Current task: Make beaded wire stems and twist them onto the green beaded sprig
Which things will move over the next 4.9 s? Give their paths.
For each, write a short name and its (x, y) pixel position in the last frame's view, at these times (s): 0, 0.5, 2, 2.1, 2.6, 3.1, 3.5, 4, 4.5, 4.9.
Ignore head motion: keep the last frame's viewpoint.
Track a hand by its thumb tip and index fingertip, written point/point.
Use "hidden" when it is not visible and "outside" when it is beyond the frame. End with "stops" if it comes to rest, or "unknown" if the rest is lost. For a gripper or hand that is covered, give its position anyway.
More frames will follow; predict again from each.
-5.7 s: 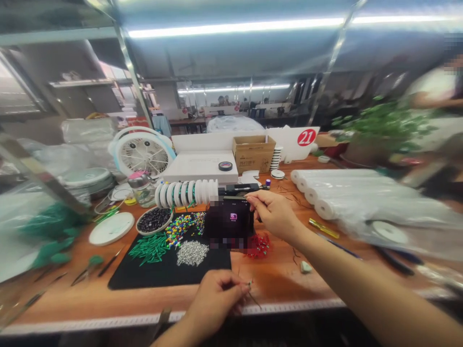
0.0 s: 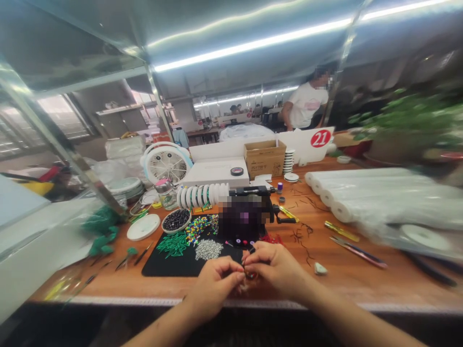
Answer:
dark cord with small beads: (245, 273) (245, 273) (248, 275) (248, 275) (249, 273) (251, 268) (253, 281) (265, 281) (271, 280) (283, 283)
left hand: (247, 274)/(248, 282) (249, 275)/(248, 285) (250, 275)/(251, 285) (250, 275)/(251, 285) (248, 272)/(250, 283) (244, 284)/(257, 274) (254, 277)/(251, 283) (265, 278)/(261, 283) (271, 281)/(264, 288) (282, 276)/(276, 287)
right hand: (249, 267)/(243, 273) (250, 273)/(245, 274) (255, 274)/(251, 276) (254, 274)/(251, 276) (255, 270)/(254, 269) (249, 262)/(248, 262) (259, 263)/(260, 280) (279, 267)/(276, 280) (290, 261)/(288, 273) (290, 260)/(290, 273)

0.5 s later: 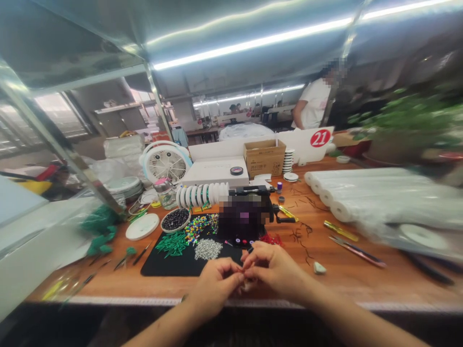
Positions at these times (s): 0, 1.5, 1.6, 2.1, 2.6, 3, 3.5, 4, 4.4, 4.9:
dark cord with small beads: (244, 273) (247, 274) (247, 275) (248, 272) (250, 267) (252, 281) (265, 281) (270, 280) (282, 282) (301, 306)
left hand: (248, 275)/(247, 285) (250, 275)/(250, 285) (249, 275)/(251, 285) (247, 271)/(249, 282) (244, 284)/(256, 273) (254, 277)/(250, 282) (265, 277)/(260, 283) (270, 281)/(263, 288) (281, 276)/(275, 286) (303, 305)/(297, 315)
right hand: (249, 273)/(244, 274) (254, 273)/(250, 276) (254, 273)/(251, 276) (255, 269)/(254, 269) (248, 262)/(247, 262) (259, 263)/(259, 280) (278, 267)/(276, 280) (289, 261)/(288, 272) (290, 259)/(289, 272) (288, 274)/(292, 286)

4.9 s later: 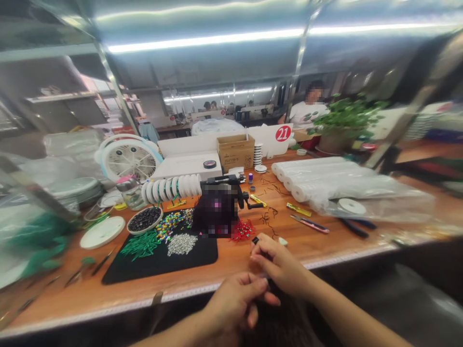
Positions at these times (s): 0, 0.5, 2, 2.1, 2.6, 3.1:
dark cord with small beads: (266, 280) outside outside outside (205, 342) (199, 346)
left hand: (267, 279)/(264, 289) outside (201, 312)/(199, 320) (200, 313)/(197, 320) (204, 330)/(198, 336) (197, 336)/(193, 340)
right hand: (256, 255)/(259, 264) (271, 332)/(267, 337) outside outside outside outside

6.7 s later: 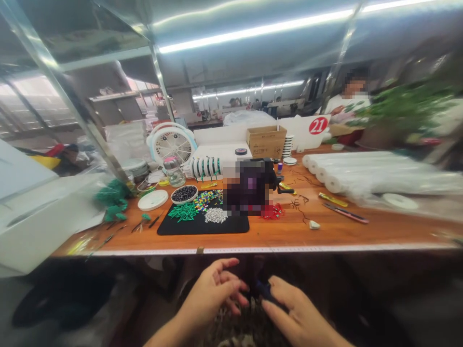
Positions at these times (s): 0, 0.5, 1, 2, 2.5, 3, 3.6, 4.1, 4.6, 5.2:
dark cord with small beads: (248, 294) (238, 283) (229, 287) (257, 304) (257, 289) (257, 274) (262, 284) (268, 281) (281, 260) (296, 237)
blue-handled pliers: (265, 293) (272, 292) (277, 290) (286, 274) (380, 203) (385, 210) stops
pink thread snips: (347, 213) (347, 213) (347, 213) (347, 213) (347, 213) (347, 213) (347, 213) (347, 213) (334, 200) (313, 217)
left hand: (242, 282)/(238, 265) (240, 280)/(237, 278) (227, 285)/(219, 289) (264, 305)/(243, 303) unknown

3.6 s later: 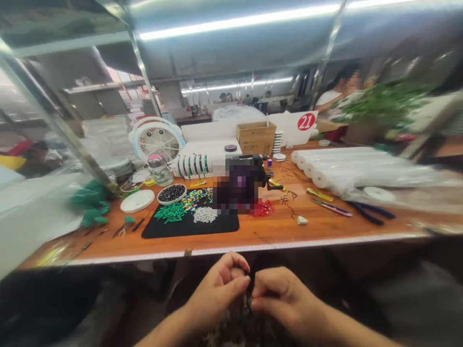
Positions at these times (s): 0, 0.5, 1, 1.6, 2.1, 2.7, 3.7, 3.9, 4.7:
dark cord with small beads: (250, 285) (257, 280) (270, 259) (285, 234) (292, 224) (296, 205) (293, 223) (284, 233) (279, 217)
pink thread snips: (332, 207) (332, 207) (321, 196) (301, 214) (314, 209) (302, 209) (311, 198) (313, 198) (336, 205)
yellow lighter: (320, 195) (320, 195) (320, 195) (320, 195) (320, 195) (320, 195) (320, 195) (320, 195) (291, 213)
left hand: (251, 276)/(245, 270) (259, 280)/(255, 286) unknown
right hand: (251, 302)/(261, 312) (258, 293)/(260, 296) (327, 197)/(324, 201) (281, 224)/(284, 232) (296, 213)/(298, 223) (304, 207)/(302, 223) (307, 188)/(310, 184) (305, 188)/(307, 186) (293, 203)/(285, 224)

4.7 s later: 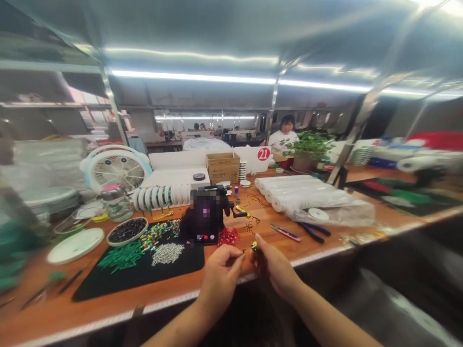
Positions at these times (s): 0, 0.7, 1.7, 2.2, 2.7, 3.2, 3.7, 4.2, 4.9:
dark cord with small beads: (244, 253) (257, 228) (260, 217) (260, 216) (260, 215) (261, 215) (260, 215) (260, 215) (261, 219)
yellow lighter: (255, 247) (269, 222) (265, 219) (264, 219) (265, 218) (265, 217) (265, 217) (267, 217) (270, 217)
left hand: (244, 256)/(246, 263) (257, 230)/(260, 235) (260, 218)/(263, 223) (260, 218)/(262, 223) (260, 217)/(263, 222) (259, 217)/(262, 222) (260, 217)/(263, 223) (260, 217)/(263, 222) (261, 221)/(263, 226)
right hand: (256, 235)/(251, 259) (271, 210)/(265, 227) (265, 208)/(265, 225) (259, 210)/(258, 220) (262, 208)/(260, 223) stops

